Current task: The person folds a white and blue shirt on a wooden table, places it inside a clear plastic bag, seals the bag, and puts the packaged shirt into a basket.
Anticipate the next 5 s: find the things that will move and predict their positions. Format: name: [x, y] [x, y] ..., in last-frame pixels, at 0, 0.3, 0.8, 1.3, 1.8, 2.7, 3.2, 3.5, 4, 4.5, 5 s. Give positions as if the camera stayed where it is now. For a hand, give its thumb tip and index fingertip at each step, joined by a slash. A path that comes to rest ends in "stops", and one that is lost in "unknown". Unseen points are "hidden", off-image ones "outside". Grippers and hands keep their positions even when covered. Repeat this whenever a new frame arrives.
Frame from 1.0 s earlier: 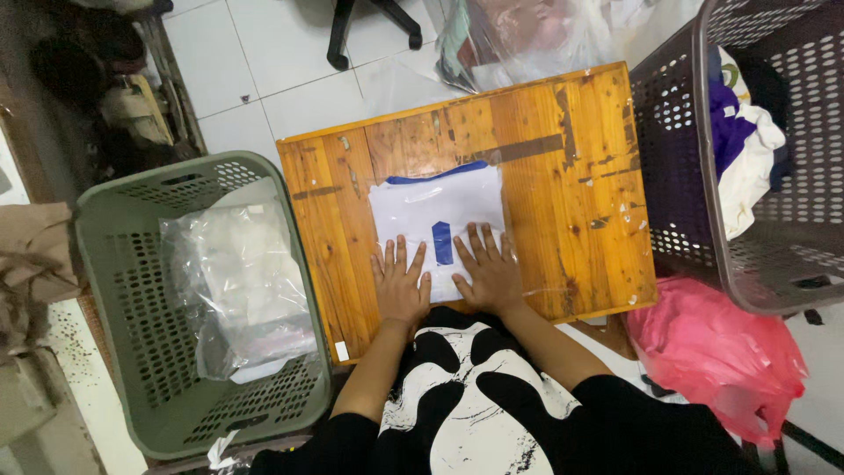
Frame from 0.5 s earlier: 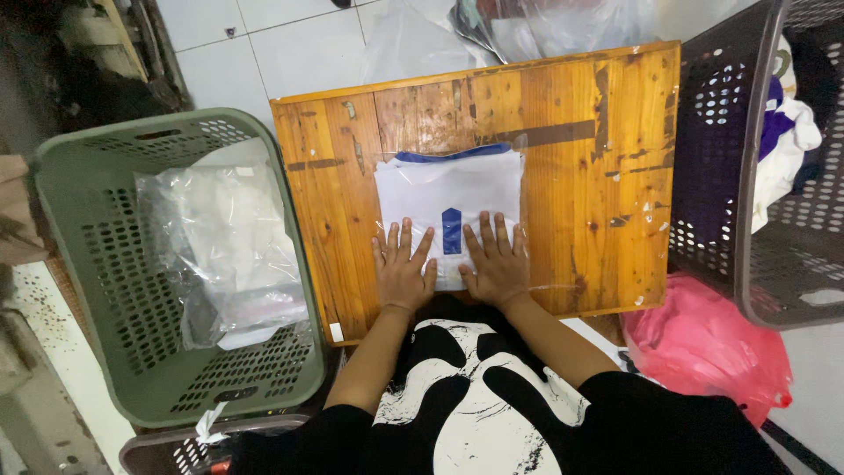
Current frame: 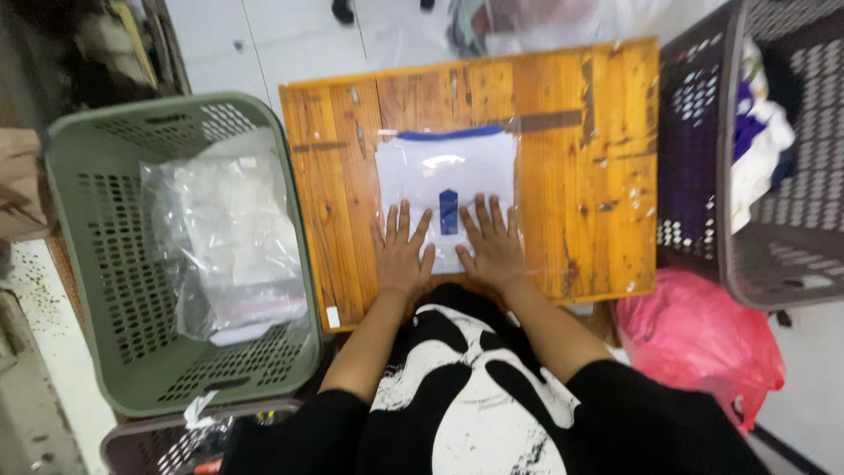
white and blue shirt in clear plastic bag: [447, 201] [452, 215] [467, 223] [467, 223] [467, 223] [467, 223] [467, 223] [464, 224] [479, 221] [488, 239] [491, 202]
left hand: [432, 243]/[430, 211] [463, 297]/[456, 257] [460, 248]/[458, 209] [458, 243]/[456, 204] [464, 221]/[461, 180] [440, 215]/[427, 169] [445, 269]/[441, 234] [397, 258]/[372, 231] [435, 257]/[430, 242] [409, 239]/[380, 204] [437, 225]/[414, 211]
right hand: [456, 246]/[462, 209] [505, 229]/[517, 192] [460, 246]/[464, 213] [459, 243]/[464, 209] [473, 217]/[488, 178] [499, 228]/[508, 180] [481, 273]/[483, 242] [486, 272]/[488, 236] [479, 304]/[470, 266] [546, 278]/[542, 248] [547, 195]/[574, 156]

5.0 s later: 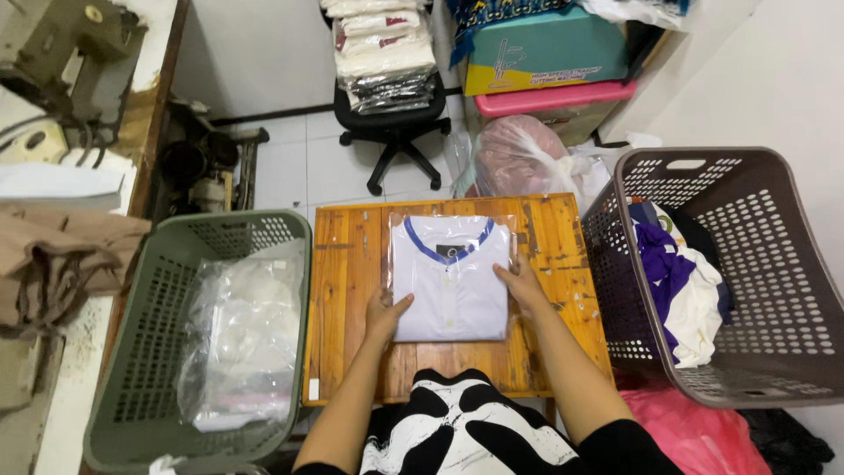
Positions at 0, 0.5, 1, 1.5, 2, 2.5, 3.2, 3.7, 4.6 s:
white and blue shirt in clear plastic bag: [450, 278] [447, 277] [447, 277] [447, 277] [440, 305] [400, 314] [185, 425] outside outside
left hand: [409, 295]/[394, 287] [539, 347]/[519, 310] [561, 407]/[563, 342] [439, 321]/[430, 299] [383, 319]/[368, 312] [363, 320]/[364, 319] outside outside outside
right hand: [482, 263]/[505, 244] [588, 267]/[541, 272] [554, 301]/[553, 292] [464, 346]/[450, 319] [493, 303]/[509, 289] [443, 295]/[452, 289] [215, 361]/[220, 359] outside outside

